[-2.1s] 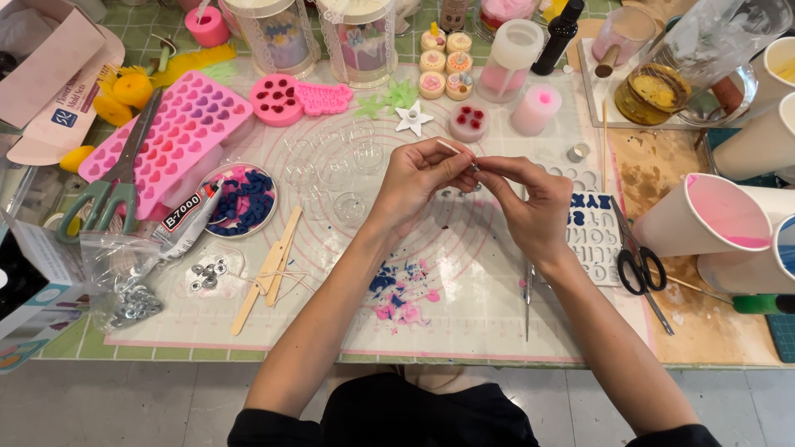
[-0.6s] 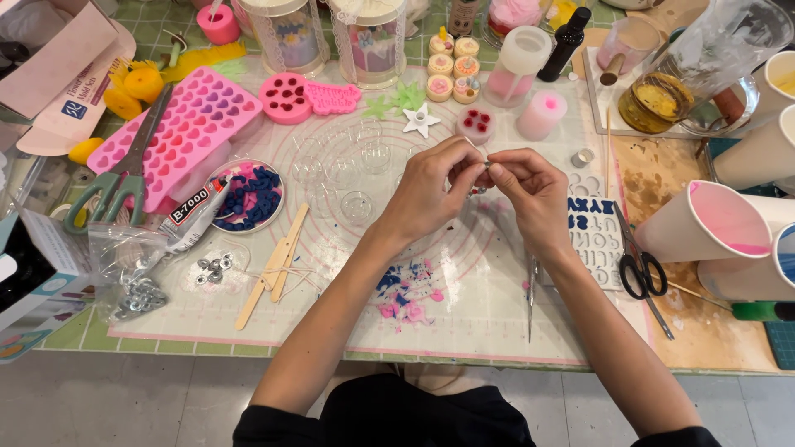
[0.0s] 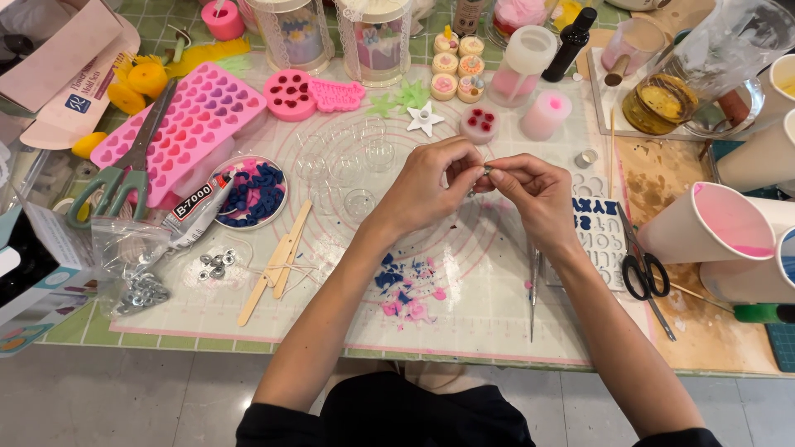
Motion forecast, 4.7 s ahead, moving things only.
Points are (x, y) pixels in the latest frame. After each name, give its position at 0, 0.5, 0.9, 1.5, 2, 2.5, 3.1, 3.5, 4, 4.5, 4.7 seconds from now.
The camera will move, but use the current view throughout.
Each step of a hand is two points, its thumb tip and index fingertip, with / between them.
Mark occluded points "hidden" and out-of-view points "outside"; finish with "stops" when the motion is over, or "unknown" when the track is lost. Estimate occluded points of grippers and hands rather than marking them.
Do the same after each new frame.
white wick with metal tab: (482, 163) (482, 166) (485, 151) (497, 146) (502, 147) (504, 150) (499, 147) (496, 161) (494, 166) stops
left hand: (479, 171)/(474, 170) (479, 175)/(473, 173) (484, 171)/(479, 171) (488, 171)/(489, 159) (488, 171)/(496, 156) (489, 170)/(497, 158) (486, 171)/(489, 163) (450, 133)/(451, 128) (449, 133)/(450, 122) (449, 132)/(450, 122) (428, 121)/(427, 104)
right hand: (496, 175)/(488, 165) (491, 178)/(484, 168) (500, 170)/(497, 164) (499, 171)/(501, 165) (501, 172)/(502, 164) (501, 171)/(503, 162) (501, 167)/(501, 160) (503, 173)/(503, 167) (501, 177)/(503, 173) (505, 178)/(503, 173) (510, 172)/(507, 160)

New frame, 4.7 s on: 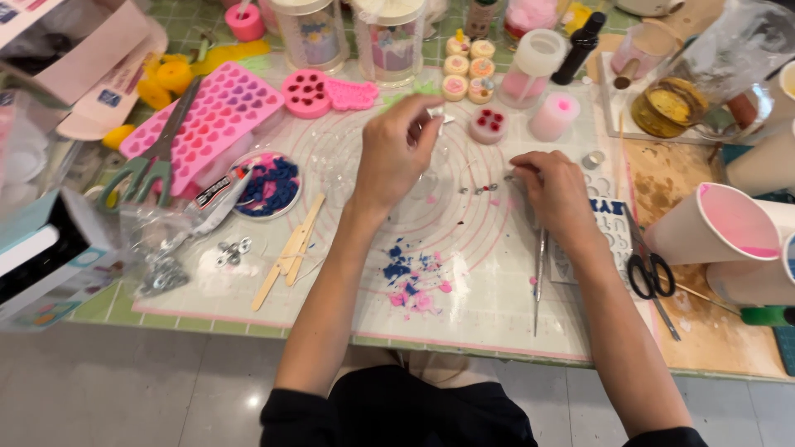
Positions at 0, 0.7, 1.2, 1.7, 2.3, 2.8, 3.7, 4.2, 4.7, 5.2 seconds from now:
short white candle wick: hidden hidden hidden (277, 265) (240, 259) (194, 224) (297, 200) (515, 124) (527, 129) (519, 133)
small round metal wick tab: hidden hidden hidden hidden hidden hidden (364, 189) (525, 127) (542, 128) (536, 133)
left hand: (439, 118)/(439, 102) (264, 220)/(264, 207) (304, 268)/(304, 260) (268, 252)/(272, 243) (218, 234)/(218, 230) (183, 237)/(190, 233) (284, 211)/(295, 194) (496, 130)/(497, 131) (507, 136)/(506, 132) (503, 140)/(505, 137)
right hand: (519, 171)/(516, 160) (504, 166)/(508, 159) (472, 178)/(475, 173) (467, 182)/(468, 172) (348, 227)/(346, 215) (244, 253)/(236, 236) (379, 183)/(360, 183) (527, 133)/(507, 129) (550, 126)/(536, 124) (546, 129)/(532, 127)

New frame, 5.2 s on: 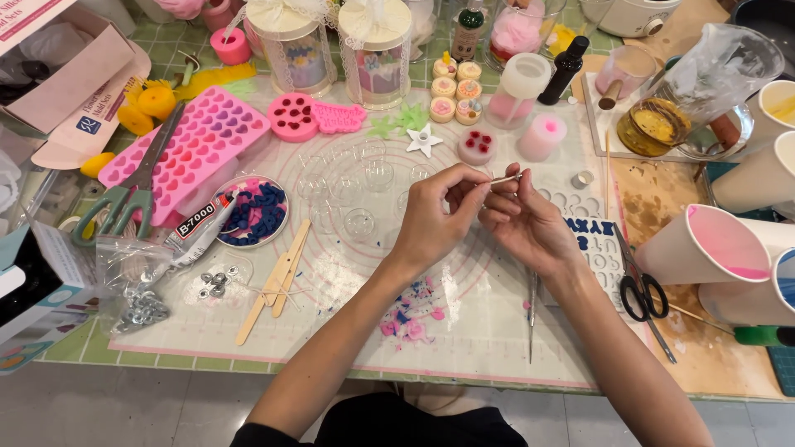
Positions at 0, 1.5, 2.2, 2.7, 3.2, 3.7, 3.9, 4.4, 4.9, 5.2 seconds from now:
short white candle wick: (502, 180) (490, 193) (481, 193) (477, 193) (474, 211) (479, 219) (477, 212) (474, 203) (469, 193) (462, 196)
small round metal wick tab: (519, 175) (499, 187) (478, 178) (470, 186) (472, 198) (473, 210) (474, 215) (480, 208) hidden hidden
left hand: (485, 187)/(487, 184) (491, 197)/(494, 186) (472, 191)/(480, 181) (465, 190)/(476, 178) (464, 204)/(472, 192) (470, 213)/(475, 201) (468, 209)/(474, 195) (475, 211)/(479, 199) (458, 198)/(460, 191) (451, 197)/(453, 184)
right hand: (530, 171)/(515, 169) (507, 198)/(501, 179) (477, 211)/(466, 216) (480, 217)/(474, 223) (483, 230)/(478, 238) (488, 238)/(485, 252) (487, 222)/(476, 224) (485, 217)/(474, 215) (568, 197)/(568, 165) outside

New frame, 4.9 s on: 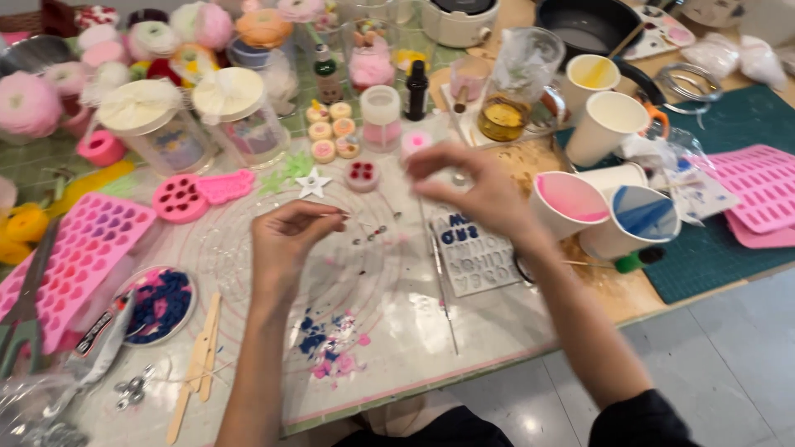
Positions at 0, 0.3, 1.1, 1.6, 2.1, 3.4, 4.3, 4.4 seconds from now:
short white candle wick: (345, 215) (332, 220) (367, 210) (428, 114) (460, 75) (467, 102) (411, 116) (391, 127)
glass pitcher of melted yellow wax: (517, 87) (517, 87) (517, 87) (517, 87) (500, 87) (477, 104) (502, 94) (502, 94)
left hand: (337, 222)/(336, 215) (322, 224)/(321, 212) (356, 214)/(355, 203) (409, 116)/(411, 108) (447, 70)/(445, 68) (459, 109)/(458, 103) (393, 112)/(394, 111) (373, 125)/(377, 123)
right hand: (418, 193)/(411, 167) (681, 120)/(685, 108) (648, 147)/(655, 154) (583, 95)/(572, 100) (509, 117)/(517, 126) (507, 140)/(509, 126) (537, 94)/(550, 104) (521, 94)/(532, 89)

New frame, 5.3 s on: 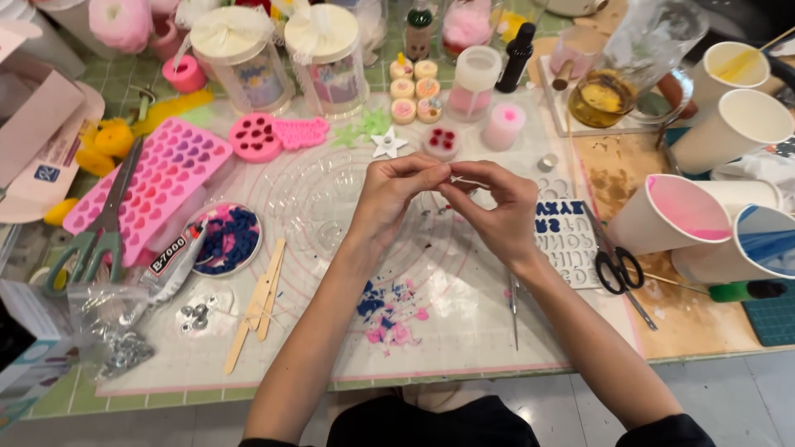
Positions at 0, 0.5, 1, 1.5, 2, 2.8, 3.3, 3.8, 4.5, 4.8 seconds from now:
short white candle wick: (452, 174) (466, 185) (447, 165) (433, 161) (431, 160) (438, 162) (459, 175) (451, 159) stops
left hand: (440, 172)/(446, 170) (441, 177)/(445, 175) (444, 178)/(452, 170) (440, 173)/(445, 175) (438, 173)/(442, 178) (444, 177)/(448, 179) (453, 182)/(454, 181) (448, 181)/(446, 176) stops
right hand: (445, 189)/(450, 165) (453, 193)/(456, 175) (459, 190)/(465, 172) (448, 198)/(451, 174) (454, 196)/(449, 176) (458, 191)/(455, 186) (472, 176)/(469, 172) (463, 180)/(460, 166) (461, 185)/(458, 180) (460, 185)/(456, 176)

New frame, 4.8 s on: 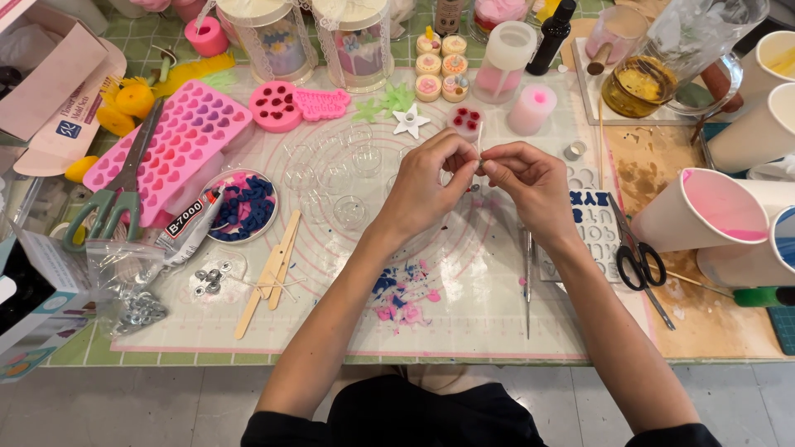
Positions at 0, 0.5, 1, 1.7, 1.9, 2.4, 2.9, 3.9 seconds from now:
short white candle wick: (479, 142) (477, 145) (476, 148) (467, 160) (452, 173) (434, 175) (420, 177) (420, 177)
small round metal wick tab: (481, 163) (477, 163) (477, 165) (470, 179) (460, 185) (436, 189) (422, 191) (422, 191)
left hand: (473, 165)/(469, 162) (471, 164)/(465, 163) (470, 165)/(463, 163) (450, 149)/(448, 147) (430, 133)/(427, 132) (418, 124)/(416, 125) (406, 120)/(406, 118) (147, 330)/(148, 317)
right hand: (489, 166)/(485, 157) (486, 168)/(481, 159) (485, 170)/(481, 161) (478, 179)/(477, 173) (470, 184)/(467, 180) (442, 190)/(444, 186) (454, 178)/(450, 169) (271, 324)/(253, 305)

